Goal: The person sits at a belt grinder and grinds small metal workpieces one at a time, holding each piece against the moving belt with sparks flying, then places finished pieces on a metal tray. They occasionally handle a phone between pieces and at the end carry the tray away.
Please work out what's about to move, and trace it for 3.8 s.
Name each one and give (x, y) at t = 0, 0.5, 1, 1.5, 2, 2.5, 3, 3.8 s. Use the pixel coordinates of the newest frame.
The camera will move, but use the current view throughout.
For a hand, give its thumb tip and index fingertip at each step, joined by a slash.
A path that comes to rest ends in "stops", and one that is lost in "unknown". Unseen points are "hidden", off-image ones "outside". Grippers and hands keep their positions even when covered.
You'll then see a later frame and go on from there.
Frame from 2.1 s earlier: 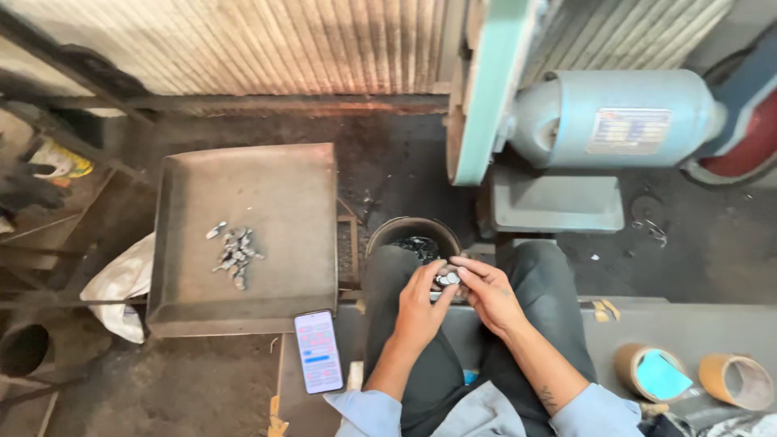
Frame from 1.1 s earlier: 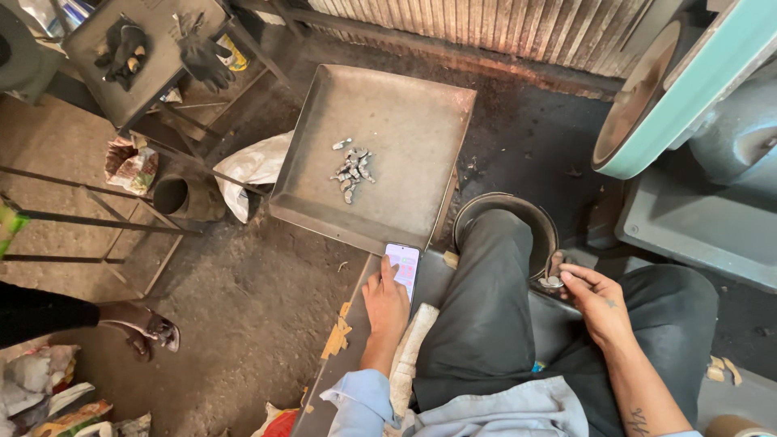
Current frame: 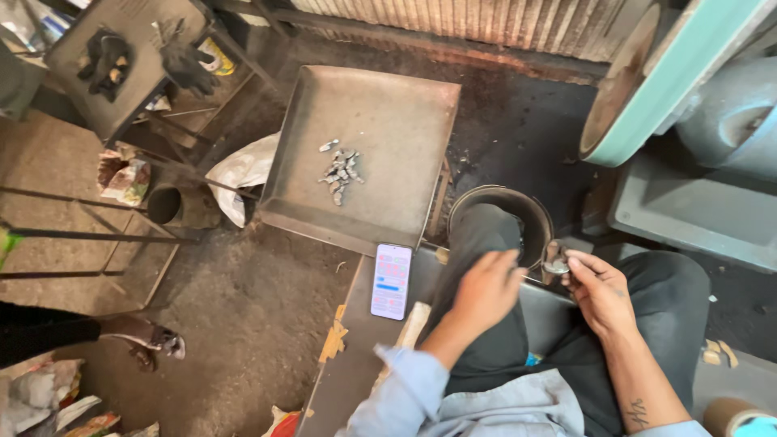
small metal workpiece: (556, 266) (587, 250) (605, 190) (604, 186) (612, 190) (595, 235) (601, 188) hidden
left hand: (517, 273)/(511, 253) (569, 256)/(579, 248) (596, 190)/(604, 192) (599, 185)/(610, 187) (600, 193)/(609, 192) (586, 239)/(590, 226) (599, 184)/(603, 187) (535, 193)/(523, 177)
right hand: (570, 255)/(563, 246) (610, 240)/(603, 228) (626, 169)/(617, 161) (624, 167)/(619, 161) (637, 178)/(633, 169) (605, 246)/(606, 232) (613, 182)/(609, 176) (612, 228)/(633, 205)

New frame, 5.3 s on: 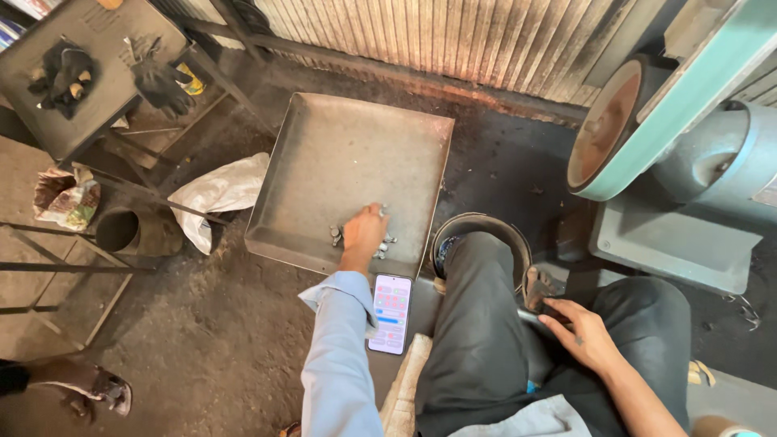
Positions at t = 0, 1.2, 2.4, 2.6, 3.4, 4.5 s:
small metal workpiece: hidden (591, 318) (584, 274) (590, 239) (588, 216) (582, 281)
left hand: (393, 210)/(380, 203) (563, 299)/(564, 317) (572, 276)/(578, 271) (580, 243)/(584, 248) (582, 218)/(588, 221) (571, 281)/(577, 269)
right hand: (540, 318)/(543, 298) (604, 307)/(596, 293) (604, 274)/(598, 261) (611, 230)/(604, 220) (607, 198)/(597, 193) (602, 286)/(598, 271)

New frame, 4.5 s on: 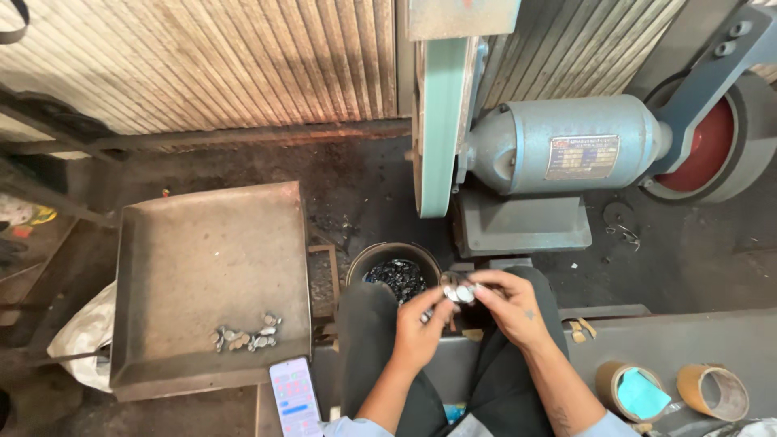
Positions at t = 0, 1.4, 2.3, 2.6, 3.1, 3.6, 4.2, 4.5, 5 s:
small metal workpiece: (459, 293) (464, 324) (449, 225) (449, 226) (460, 269) (454, 251) (447, 229) stops
left hand: (447, 299)/(450, 284) (461, 338)/(462, 321) (446, 227)/(451, 224) (446, 229)/(451, 225) (455, 276)/(451, 259) (450, 257)/(448, 247) (446, 225)/(446, 222) (445, 228)/(443, 221) (447, 235)/(444, 229)
right hand: (477, 290)/(470, 277) (483, 316)/(472, 308) (456, 203)/(450, 202) (457, 206)/(450, 204) (471, 257)/(465, 256) (466, 253)/(463, 244) (453, 219)/(449, 215) (453, 219)/(449, 214) (459, 228)/(454, 223)

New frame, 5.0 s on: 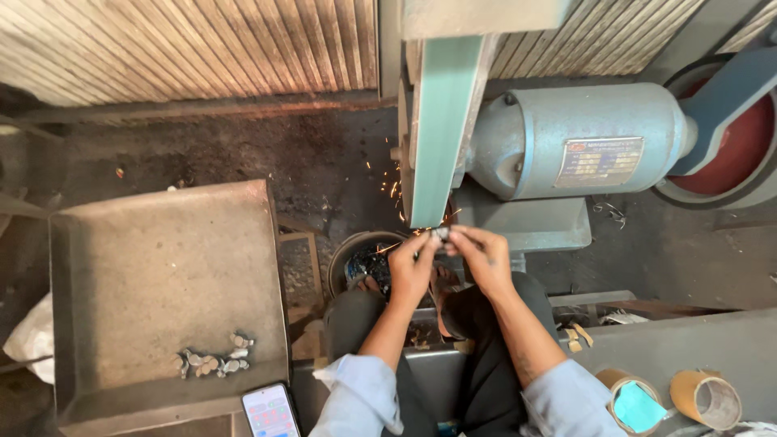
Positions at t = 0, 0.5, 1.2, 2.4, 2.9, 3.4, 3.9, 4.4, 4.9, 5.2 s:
small metal workpiece: (441, 233) (474, 340) (450, 336) (440, 229) (440, 231) hidden hidden hidden hidden hidden
small metal workpiece: hidden hidden hidden hidden hidden (432, 303) (445, 300) (442, 236) (437, 229) (437, 230)
left hand: (437, 238)/(434, 231) (468, 349)/(461, 333) (442, 350)/(445, 333) (435, 229)/(443, 228) (435, 232)/(441, 234) (421, 293)/(416, 272) (440, 312)/(436, 296) (438, 236)/(443, 236) (435, 227)/(440, 228) (434, 229)/(438, 228)
right hand: (451, 232)/(446, 224) (490, 335)/(485, 320) (469, 322)/(454, 320) (444, 201)/(436, 214) (444, 207)/(432, 216) (428, 309)/(419, 288) (457, 305)/(451, 286) (447, 228)/(445, 216) stops

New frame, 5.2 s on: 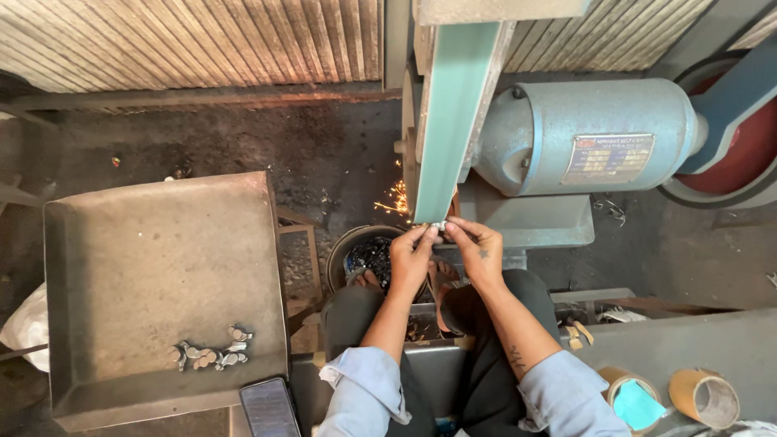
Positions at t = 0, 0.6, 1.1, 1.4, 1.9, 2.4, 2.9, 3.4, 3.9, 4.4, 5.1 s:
small metal workpiece: (439, 226) (468, 314) (446, 262) (444, 228) (441, 223) (445, 226) (476, 334) hidden hidden hidden hidden
small metal workpiece: hidden hidden hidden hidden hidden hidden hidden (430, 340) (460, 285) (442, 227) (456, 252)
left hand: (437, 224)/(440, 223) (463, 331)/(462, 310) (437, 267)/(441, 258) (437, 229)/(445, 227) (437, 223)/(445, 219) (440, 232)/(445, 227) (460, 343)/(461, 321) (414, 306)/(406, 274) (452, 299)/(452, 283) (437, 224)/(445, 221) (446, 262)/(446, 242)
right hand: (446, 221)/(444, 212) (483, 311)/(480, 295) (464, 256)/(455, 246) (455, 216)/(446, 208) (449, 205)/(441, 200) (457, 214)/(448, 205) (494, 330)/(487, 317) (434, 349)/(426, 326) (476, 287)/(477, 270) (449, 222)/(452, 209) (469, 255)/(472, 241)

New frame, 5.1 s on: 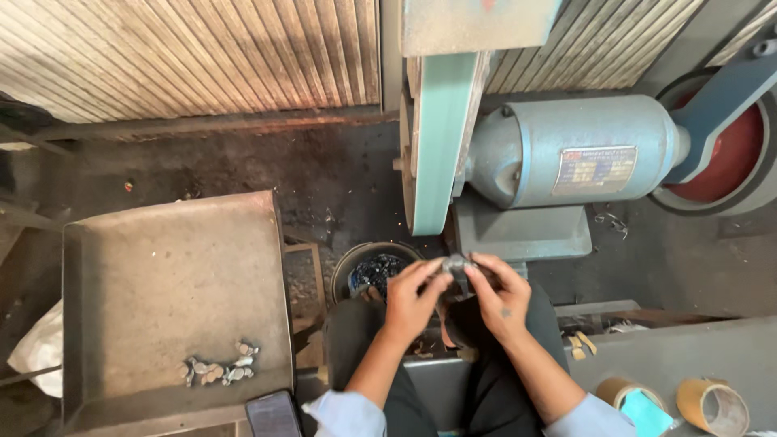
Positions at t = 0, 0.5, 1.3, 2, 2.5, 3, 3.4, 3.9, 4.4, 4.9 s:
small metal workpiece: (455, 263) (457, 282) (442, 238) hidden hidden hidden hidden hidden hidden hidden
small metal workpiece: hidden hidden hidden (265, 338) (425, 308) (451, 294) (445, 239) (442, 236) (467, 294) (453, 282)
left hand: (446, 274)/(445, 254) (448, 288)/(455, 276) (436, 235)/(446, 231) (273, 335)/(257, 318) (429, 308)/(424, 293) (438, 307)/(441, 291) (436, 241)/(445, 239) (435, 239)/(442, 235) (448, 303)/(448, 281) (446, 294)/(448, 277)
right hand: (468, 267)/(471, 253) (473, 271)/(462, 266) (447, 215)/(439, 217) (440, 343)/(432, 317) (435, 322)/(431, 301) (470, 293)/(463, 279) (456, 230)/(448, 220) (451, 222)/(444, 215) (487, 291)/(481, 278) (469, 276)/(461, 270)

